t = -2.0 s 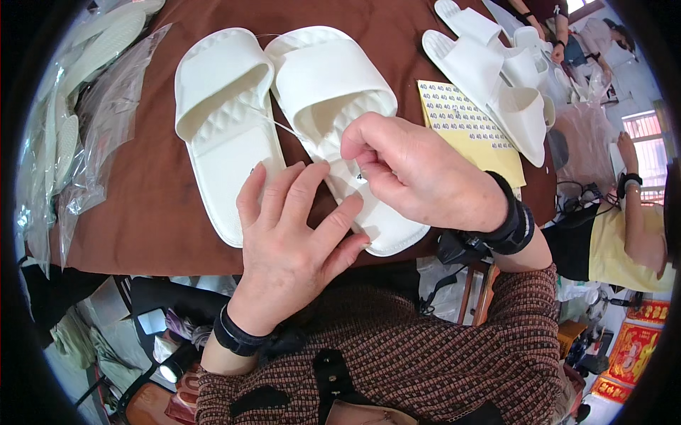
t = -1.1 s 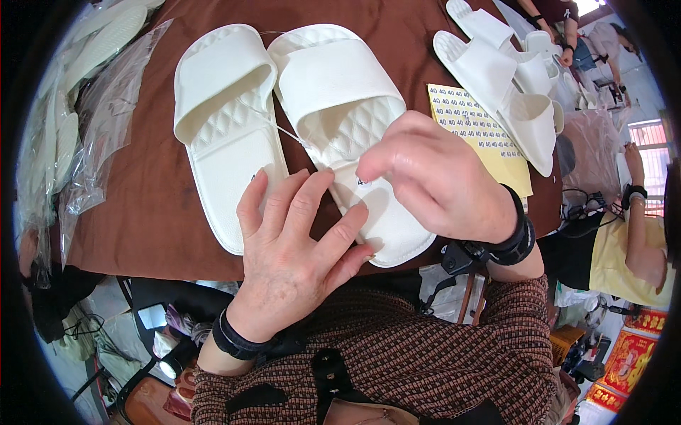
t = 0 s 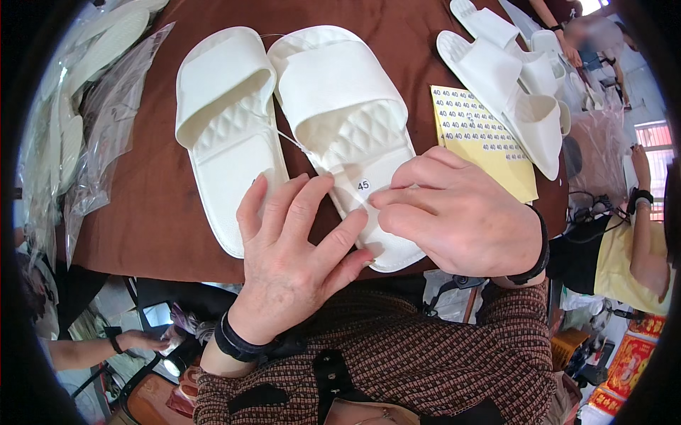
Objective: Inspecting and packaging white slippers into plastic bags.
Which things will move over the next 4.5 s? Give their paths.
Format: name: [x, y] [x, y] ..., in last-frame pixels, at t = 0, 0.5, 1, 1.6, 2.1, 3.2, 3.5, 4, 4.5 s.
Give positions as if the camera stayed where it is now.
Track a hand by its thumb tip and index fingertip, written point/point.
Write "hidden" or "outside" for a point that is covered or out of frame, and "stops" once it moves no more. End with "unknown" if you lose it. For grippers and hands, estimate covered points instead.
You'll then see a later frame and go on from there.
white slipper, size 40 label: [230, 136] [230, 138] [227, 133] [236, 120] [232, 109] [230, 162] [227, 159] [244, 169] [241, 150]
white slipper, size 45 label: [346, 138] [346, 138] [346, 138] [346, 138] [343, 156] [360, 226] [358, 225] [371, 198] [415, 203]
left hand: [364, 255]/[355, 212] [360, 254]/[354, 213] [353, 246]/[352, 214] [307, 220]/[266, 170] [283, 208]/[248, 156] [213, 257]/[195, 234] [216, 260]/[208, 240] [268, 281]/[256, 253] [259, 289]/[245, 259]
right hand: [409, 235]/[395, 222] [397, 228]/[389, 211] [414, 171]/[396, 169] [421, 112]/[413, 85] [379, 124]/[371, 81] [384, 272]/[382, 246] [374, 283]/[370, 253] [371, 254]/[353, 233] [392, 271]/[382, 255]

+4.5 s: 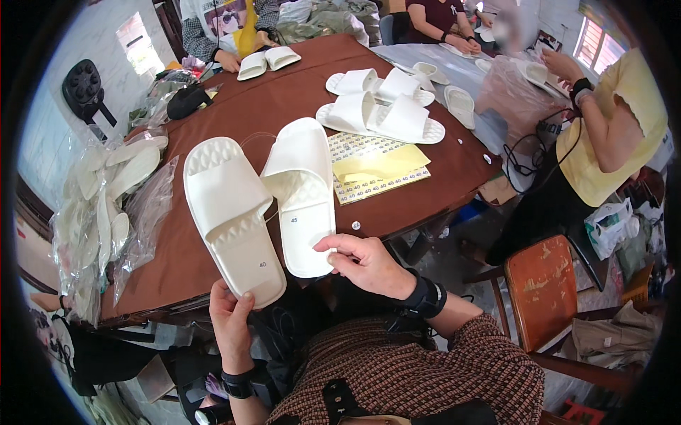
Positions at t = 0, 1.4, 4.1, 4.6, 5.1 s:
white slipper, size 40 label: [232, 221] [241, 229] [244, 231] [244, 231] [235, 239]
white slipper, size 45 label: [302, 197] [304, 203] [307, 218] [297, 208] [222, 160]
right hand: [330, 258]/[316, 247] [356, 273]/[345, 265] [343, 266]/[323, 244] [340, 245]/[318, 231] [298, 157]/[265, 150]

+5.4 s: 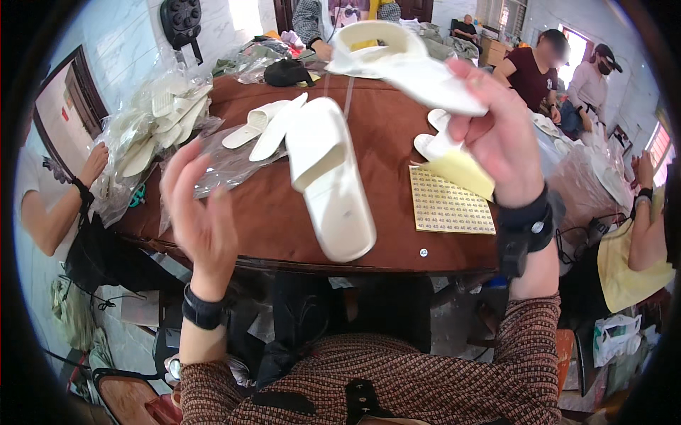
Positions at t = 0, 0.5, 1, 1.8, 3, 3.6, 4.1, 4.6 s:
white slipper, size 45 label: [280, 127] [283, 120] [281, 116] [252, 74] [307, 189] [301, 197] [297, 206] [296, 215]
white slipper, size 40 label: [249, 125] [249, 125] [248, 127] [278, 130] [347, 212] [354, 214] [351, 209] [362, 221]
small size 40 sticker: hidden hidden hidden hidden hidden [339, 232] [351, 226] [375, 237]
left hand: [219, 185]/[204, 153] [282, 136]/[267, 126] [271, 142]/[263, 139] [234, 95]/[241, 85] [269, 219]/[281, 203] [270, 217]/[280, 208] [275, 226]/[285, 217] [276, 232]/[289, 224]
right hand: [475, 81]/[445, 67] [481, 101]/[474, 86] [434, 192]/[419, 188] [420, 207]/[406, 192] [369, 221]/[365, 203] [393, 192]/[396, 174] [375, 198]/[373, 172] [386, 201]/[374, 179]

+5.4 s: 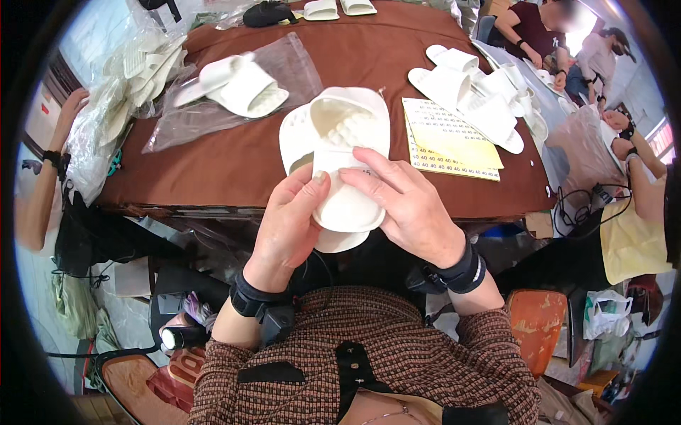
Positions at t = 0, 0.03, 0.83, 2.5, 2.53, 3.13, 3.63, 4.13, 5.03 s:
white slipper, size 45 label: [349, 155] [353, 155] [384, 157] [381, 147] stops
white slipper, size 40 label: [301, 149] [301, 149] [323, 171] [322, 167] stops
left hand: [312, 168]/[334, 157] [316, 169]/[338, 158] [341, 251]/[317, 198] stops
right hand: [375, 200]/[352, 166] [379, 197]/[355, 167] [417, 186]/[396, 168] [348, 201]/[331, 186] [348, 201]/[331, 186] [349, 202]/[330, 188] [350, 202]/[329, 190] [350, 200]/[329, 188] [349, 197]/[333, 185]

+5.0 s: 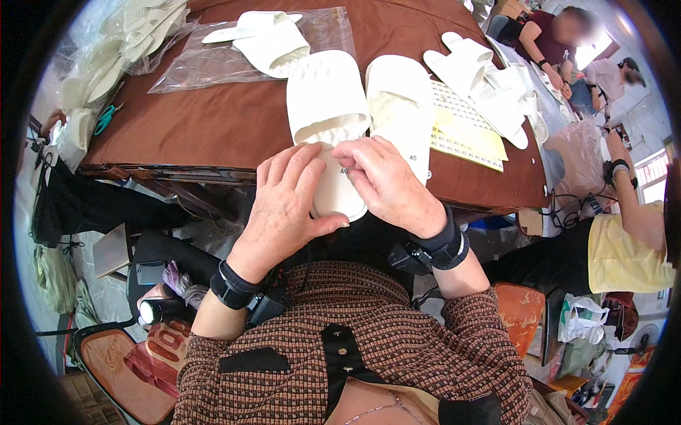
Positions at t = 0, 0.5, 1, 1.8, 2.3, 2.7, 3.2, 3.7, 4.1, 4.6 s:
small size 40 sticker: [344, 170] [344, 170] [344, 170] [344, 170] [344, 169] [343, 169] [343, 168] [347, 166] [340, 161] [333, 155]
right hand: [354, 169]/[339, 154] [353, 171]/[339, 157] [346, 175]/[334, 158] [355, 168]/[346, 151] [346, 178]/[337, 158] [349, 169]/[341, 157] [355, 164]/[348, 151] [356, 159]/[349, 145] [335, 146]/[328, 136] [334, 146]/[330, 136]

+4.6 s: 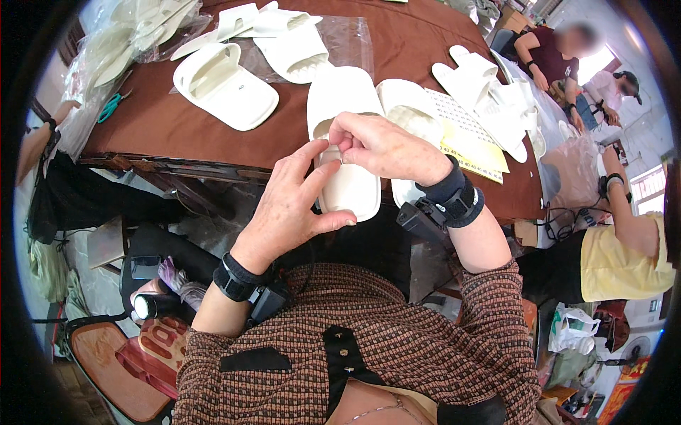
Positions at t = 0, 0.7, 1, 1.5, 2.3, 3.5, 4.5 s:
white slipper, size 45 label: [412, 121] [412, 121] [412, 121] [408, 113] [463, 26] hidden hidden
white slipper, size 40 label: [345, 140] [341, 134] [345, 139] [341, 138] [391, 63] hidden hidden
white slipper with textured insole: [225, 88] [225, 88] [225, 88] [225, 88] [225, 88] [225, 101] outside
small size 40 sticker: [343, 159] [341, 161] [341, 162] [340, 163] [410, 103] hidden hidden
left hand: [349, 221]/[335, 164] [346, 217]/[336, 160] [350, 221]/[340, 165] [347, 220]/[337, 166] [241, 131]/[239, 116] [198, 93]/[181, 64] outside
right hand: [344, 151]/[340, 141] [349, 143]/[338, 134] [368, 155]/[359, 143] [374, 149]/[367, 122] [416, 84]/[430, 76] [451, 55]/[448, 40] [456, 73]/[453, 61]

